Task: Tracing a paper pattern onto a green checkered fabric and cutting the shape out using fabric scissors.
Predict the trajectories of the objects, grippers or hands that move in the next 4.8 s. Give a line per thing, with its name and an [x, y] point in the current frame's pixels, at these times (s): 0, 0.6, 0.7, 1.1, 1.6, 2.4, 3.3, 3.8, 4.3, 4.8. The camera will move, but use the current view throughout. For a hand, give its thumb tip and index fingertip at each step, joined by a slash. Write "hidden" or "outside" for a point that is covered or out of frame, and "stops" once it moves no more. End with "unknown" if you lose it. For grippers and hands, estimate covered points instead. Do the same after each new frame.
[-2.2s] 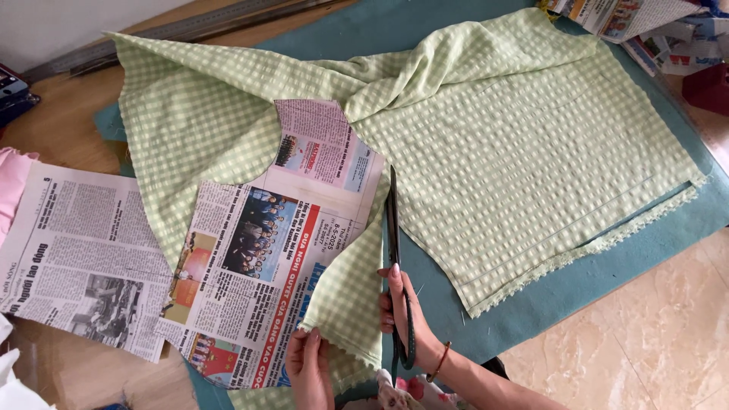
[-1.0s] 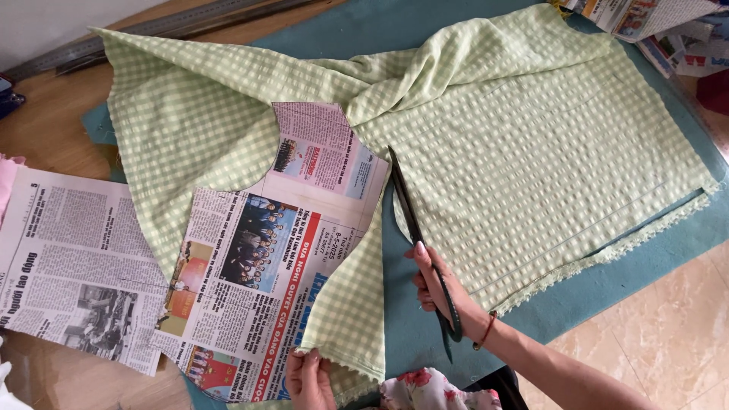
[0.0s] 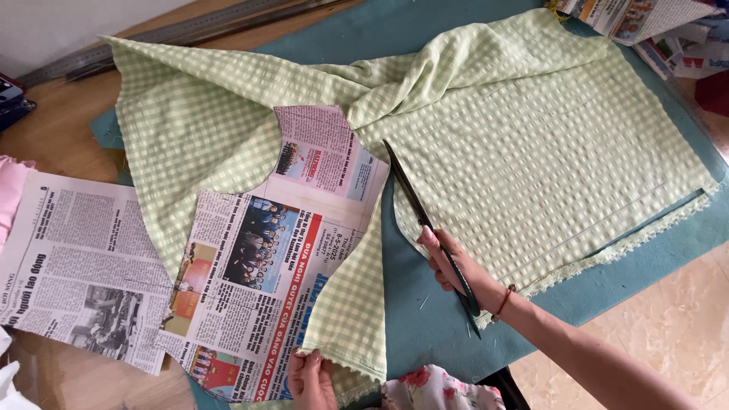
large black fabric scissors: [432, 236] [469, 265] [508, 281] [689, 324] [728, 294] outside outside outside [722, 145] [720, 148]
green checkered fabric: [440, 155] [420, 165] [418, 169] [428, 172] stops
left hand: [313, 354]/[308, 350] [312, 338]/[294, 325] [325, 331]/[307, 320] [517, 295]/[515, 274] [660, 246]/[648, 205] [672, 245]/[662, 231] [674, 214]/[655, 205] stops
right hand: [427, 232]/[419, 248] [476, 267]/[456, 273] [519, 293]/[492, 291] [706, 328]/[656, 314] outside/[695, 295] outside outside/[711, 157] outside/[713, 151] outside/[707, 151] outside

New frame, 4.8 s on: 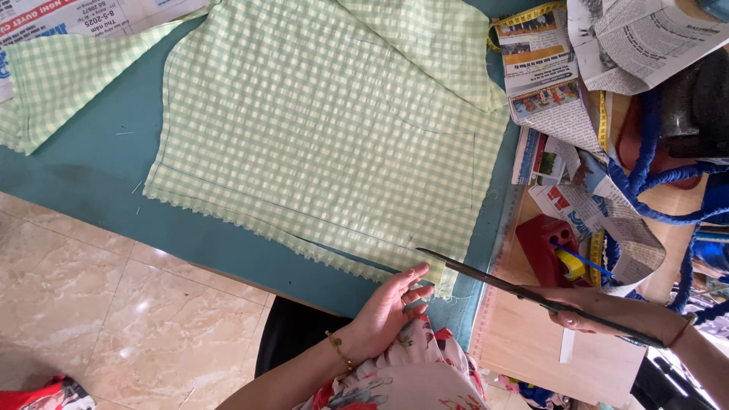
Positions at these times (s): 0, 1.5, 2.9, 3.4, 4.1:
large black fabric scissors: [538, 298] [528, 300] [525, 314] [531, 302] [498, 367]
green checkered fabric: [271, 48] [271, 48] [270, 48] [267, 51] [290, 52]
left hand: [409, 274]/[426, 269] [409, 274]/[426, 269] [407, 272]/[423, 269] [407, 273]/[423, 268] [411, 272]/[399, 264]
right hand: [554, 320]/[547, 318] [545, 318]/[541, 320] [543, 334]/[539, 338] [551, 314]/[543, 324] [512, 394]/[508, 408]

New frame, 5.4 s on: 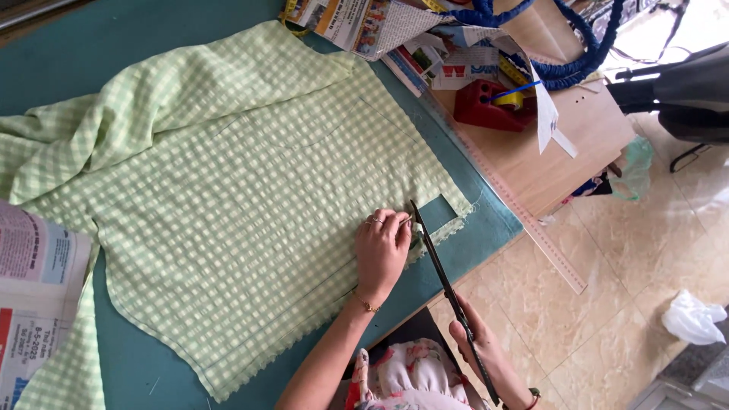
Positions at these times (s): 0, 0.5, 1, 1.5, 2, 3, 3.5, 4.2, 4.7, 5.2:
large black fabric scissors: [454, 303] [449, 301] [438, 291] [419, 278] [402, 256] [391, 240] [393, 232] [406, 238] [488, 215] [491, 204]
green checkered fabric: [165, 216] [168, 217] [166, 216] [167, 216] [170, 217] [173, 209] [177, 209] [178, 209] [173, 203] [176, 214]
left hand: [407, 221]/[404, 218] [405, 218]/[402, 217] [402, 216]/[398, 214] [391, 205]/[390, 207] [381, 202]/[386, 204] [368, 196]/[374, 198] [368, 195]/[375, 199] [368, 194]/[373, 197] [401, 196]/[395, 195] [413, 184]/[410, 185]
right hand: [449, 322]/[454, 294] [446, 320]/[449, 297] [432, 305]/[428, 289] [413, 289]/[405, 284] [398, 268]/[383, 273] [392, 243]/[368, 249] [392, 231]/[371, 242] [415, 236]/[389, 242] [496, 224]/[475, 226] [499, 219]/[485, 205]

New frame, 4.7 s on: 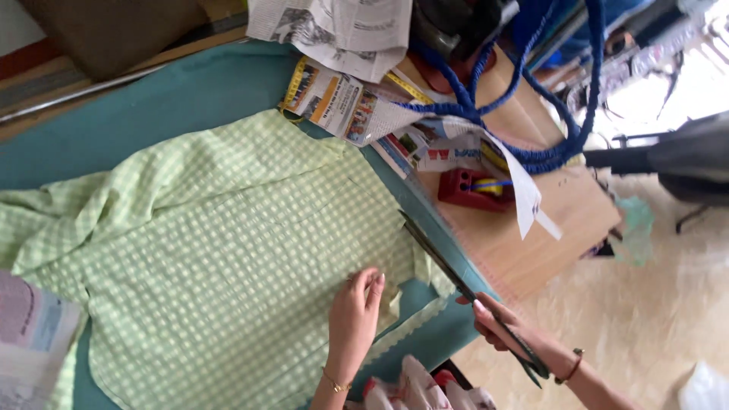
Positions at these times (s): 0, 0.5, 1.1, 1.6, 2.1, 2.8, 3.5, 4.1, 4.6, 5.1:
large black fabric scissors: [470, 296] [474, 283] [478, 279] [474, 278] [463, 262] [449, 249] [444, 242] [437, 236] [458, 230] [475, 141]
left hand: [381, 279]/[376, 274] [394, 265]/[390, 266] [398, 260]/[392, 260] [399, 258]/[393, 258] [398, 258]/[392, 259] [397, 258]/[390, 256] [395, 260]/[389, 255] [397, 257]/[390, 255] [404, 255]/[393, 248] [417, 223]/[375, 193]
right hand: [477, 308]/[459, 306] [481, 302]/[470, 283] [484, 296]/[469, 288] [479, 291]/[464, 285] [468, 278]/[456, 265] [452, 264]/[443, 261] [451, 255]/[439, 253] [443, 248]/[434, 250] [468, 236]/[460, 242] [474, 156]/[475, 160]

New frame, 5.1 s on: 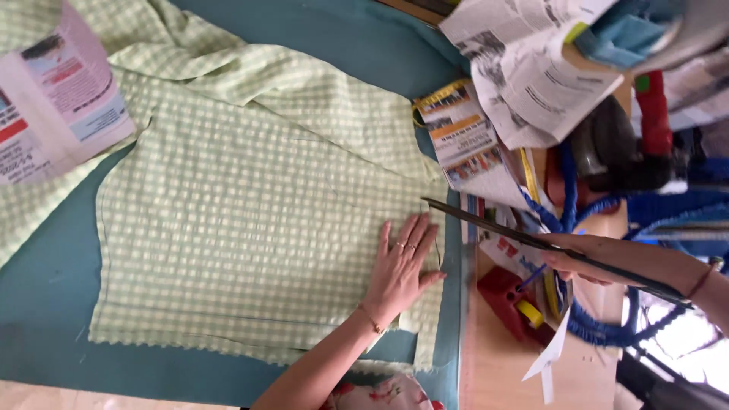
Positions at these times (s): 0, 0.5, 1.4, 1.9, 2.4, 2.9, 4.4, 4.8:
large black fabric scissors: [551, 248] [550, 196] [541, 184] [526, 178] [525, 181] [524, 178] [502, 191] [500, 193]
left hand: [447, 276]/[433, 224] [454, 268]/[439, 218] [457, 263]/[439, 212] stops
right hand: [542, 260]/[536, 263] [563, 221]/[540, 190] [563, 209]/[527, 185] [547, 200]/[515, 180] [543, 199]/[520, 179] [541, 201]/[519, 183] [515, 209]/[513, 189] [515, 216]/[506, 206]

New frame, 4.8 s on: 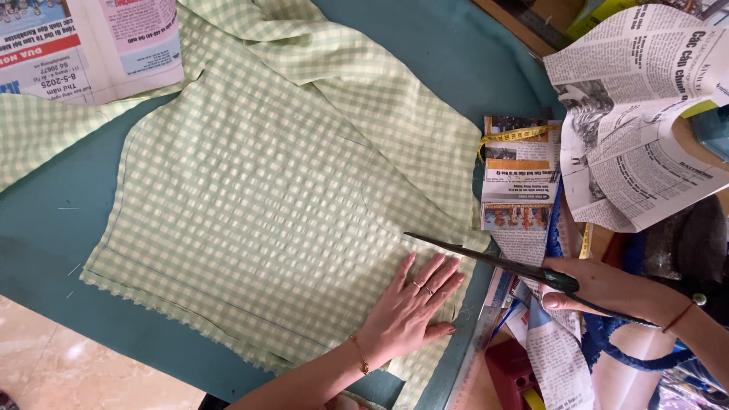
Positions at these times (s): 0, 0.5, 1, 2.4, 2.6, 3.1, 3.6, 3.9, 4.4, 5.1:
large black fabric scissors: [532, 272] [520, 277] [512, 282] [464, 319] [455, 318] [437, 325] [412, 327] [390, 314] [362, 303] [347, 280]
left hand: [456, 331]/[459, 271] [455, 331]/[459, 272] [453, 332]/[457, 272] [449, 343]/[452, 283] [448, 343]/[455, 287] [415, 391]/[444, 335] [341, 344]/[370, 294] [340, 337]/[366, 287] [334, 335]/[360, 288] [336, 327]/[368, 289]
right hand: [539, 306]/[533, 287] [525, 308]/[541, 304] [519, 312]/[531, 313] [457, 338]/[471, 342] [444, 340]/[461, 343] [425, 343]/[438, 350] [398, 334]/[405, 353] [375, 319]/[379, 348] [355, 304]/[343, 323] [349, 279]/[329, 313]

